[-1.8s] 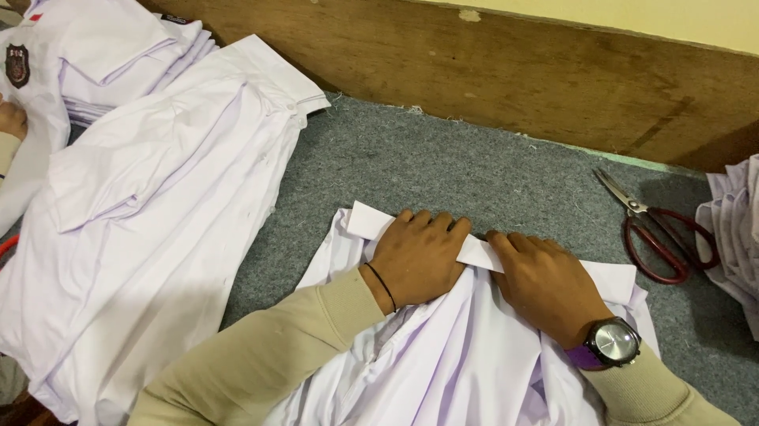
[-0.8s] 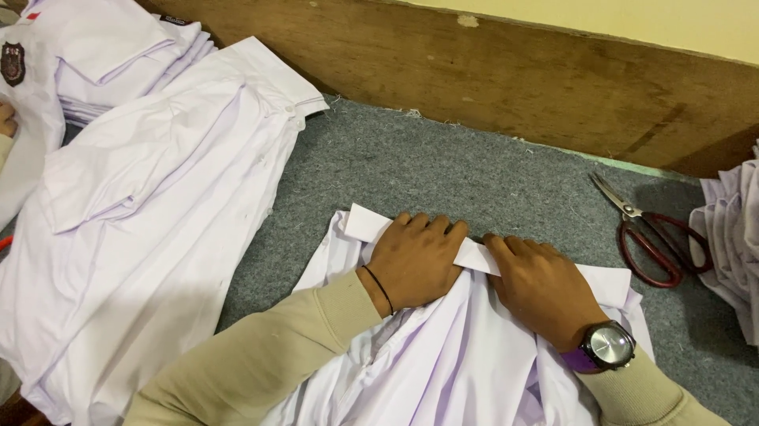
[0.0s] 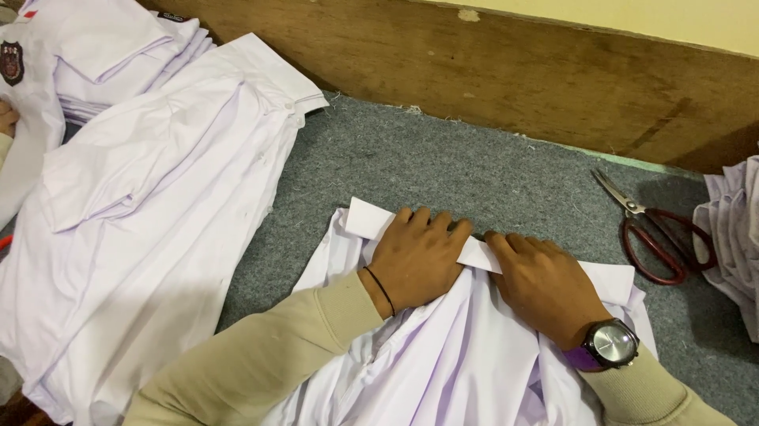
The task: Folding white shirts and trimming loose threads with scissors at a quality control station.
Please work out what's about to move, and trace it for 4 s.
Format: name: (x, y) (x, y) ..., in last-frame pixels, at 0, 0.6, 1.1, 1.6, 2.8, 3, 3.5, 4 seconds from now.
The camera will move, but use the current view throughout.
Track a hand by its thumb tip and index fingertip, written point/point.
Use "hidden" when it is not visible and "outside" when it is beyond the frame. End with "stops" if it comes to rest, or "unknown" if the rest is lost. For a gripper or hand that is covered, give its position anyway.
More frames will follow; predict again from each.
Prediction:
white collared shirt with blue label: (461, 337) (463, 343) (467, 313) (463, 303) (460, 305) stops
left hand: (455, 254)/(461, 233) (394, 227)/(402, 228) (367, 156)/(366, 161) (368, 156)/(367, 157) (364, 156)/(369, 150) (367, 168)/(371, 152) (343, 169)/(368, 152) (363, 159)/(368, 156)
right hand: (493, 272)/(491, 242) (568, 277)/(557, 254) (632, 229)/(636, 253) (619, 191)/(616, 222) (615, 207)/(616, 206) (605, 217)/(607, 202) (628, 229)/(612, 200) (621, 205)/(609, 219)

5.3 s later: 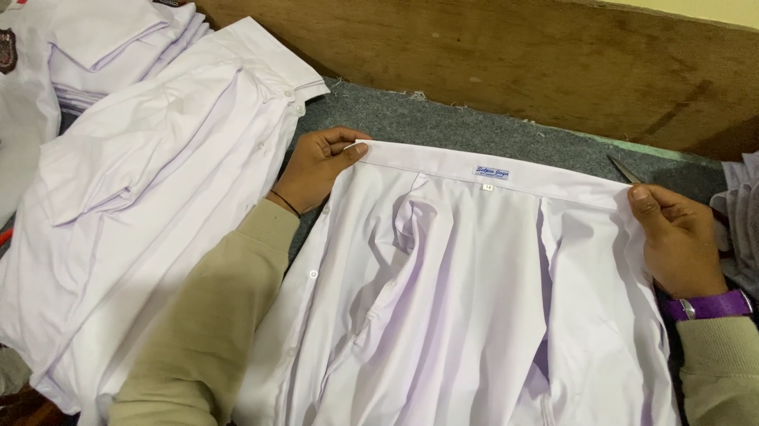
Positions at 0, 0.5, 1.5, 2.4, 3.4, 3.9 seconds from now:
left hand: (366, 148)/(371, 142) (367, 152)/(370, 142) (370, 155)/(373, 146) (366, 147)/(370, 142) (390, 185)/(400, 169) (412, 177)/(425, 174)
right hand: (635, 191)/(631, 214) (613, 201)/(616, 195) (605, 212)/(612, 202) (616, 202)/(610, 196) (564, 236)/(561, 199) (562, 219)/(545, 195)

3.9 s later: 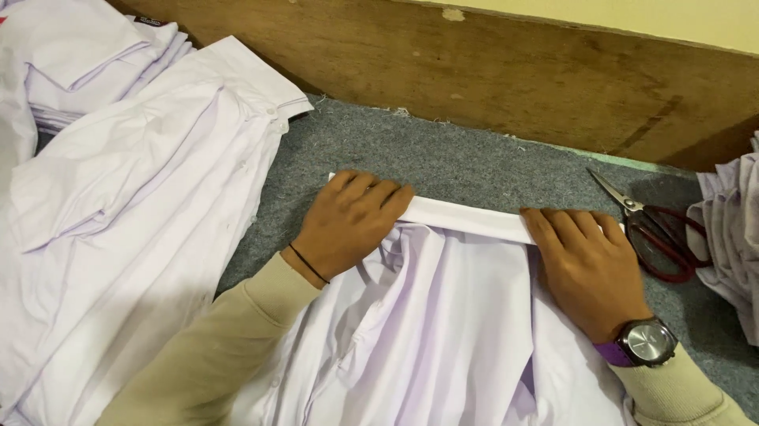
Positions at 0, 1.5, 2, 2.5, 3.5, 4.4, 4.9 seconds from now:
left hand: (395, 194)/(408, 191) (364, 173)/(356, 176) (358, 181)/(352, 172) (351, 174)/(351, 167) (348, 172)/(355, 162) (346, 168)/(353, 162) (355, 181)/(357, 162)
right hand: (544, 233)/(527, 210) (558, 224)/(598, 235) (592, 208)/(605, 217) (642, 201)/(606, 213) (602, 209)/(596, 221) (602, 209)/(596, 213) (581, 219)/(589, 207)

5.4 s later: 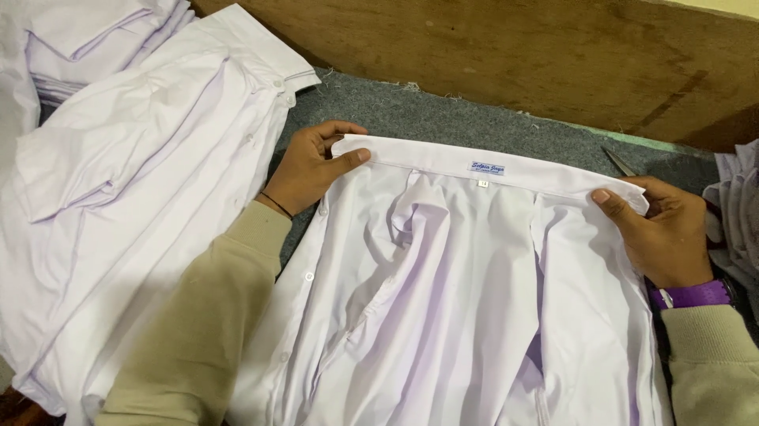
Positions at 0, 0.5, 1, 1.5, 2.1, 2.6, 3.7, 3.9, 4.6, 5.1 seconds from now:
white collared shirt with blue label: (457, 293) (456, 290) (457, 295) (453, 310) (452, 309) (453, 307) (459, 300) stops
left hand: (368, 154)/(367, 138) (370, 147)/(367, 129) (400, 165)/(385, 160) (396, 189)/(428, 163) (415, 206)/(424, 188) (421, 210)/(428, 185) (421, 206)/(427, 194) (421, 208)/(427, 194) (424, 207)/(423, 197) (423, 210)/(421, 196)
right hand: (596, 191)/(604, 188) (594, 192)/(606, 184) (580, 205)/(592, 187) (551, 223)/(528, 188) (531, 235)/(521, 194) (519, 234)/(520, 205) stops

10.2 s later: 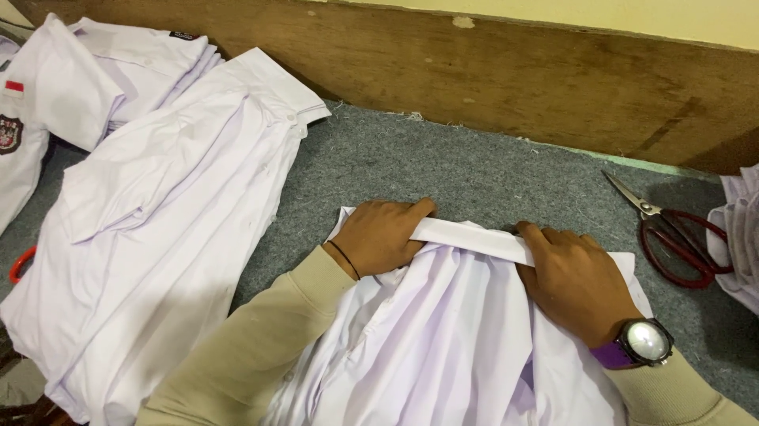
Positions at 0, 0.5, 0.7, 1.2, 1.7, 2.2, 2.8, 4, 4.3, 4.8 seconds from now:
left hand: (423, 237)/(424, 220) (423, 237)/(423, 221) (422, 237)/(424, 221) (452, 228)/(467, 215) (412, 216)/(419, 219) (372, 181)/(376, 185) (365, 173)/(374, 170) (360, 173)/(362, 169) stops
right hand: (519, 261)/(521, 234) (520, 261)/(521, 234) (519, 262)/(521, 235) (502, 257)/(491, 217) (541, 243)/(522, 228) (592, 226)/(594, 234) (614, 206)/(607, 227) (614, 214)/(604, 217) (632, 206)/(608, 211) (604, 223)/(601, 208)

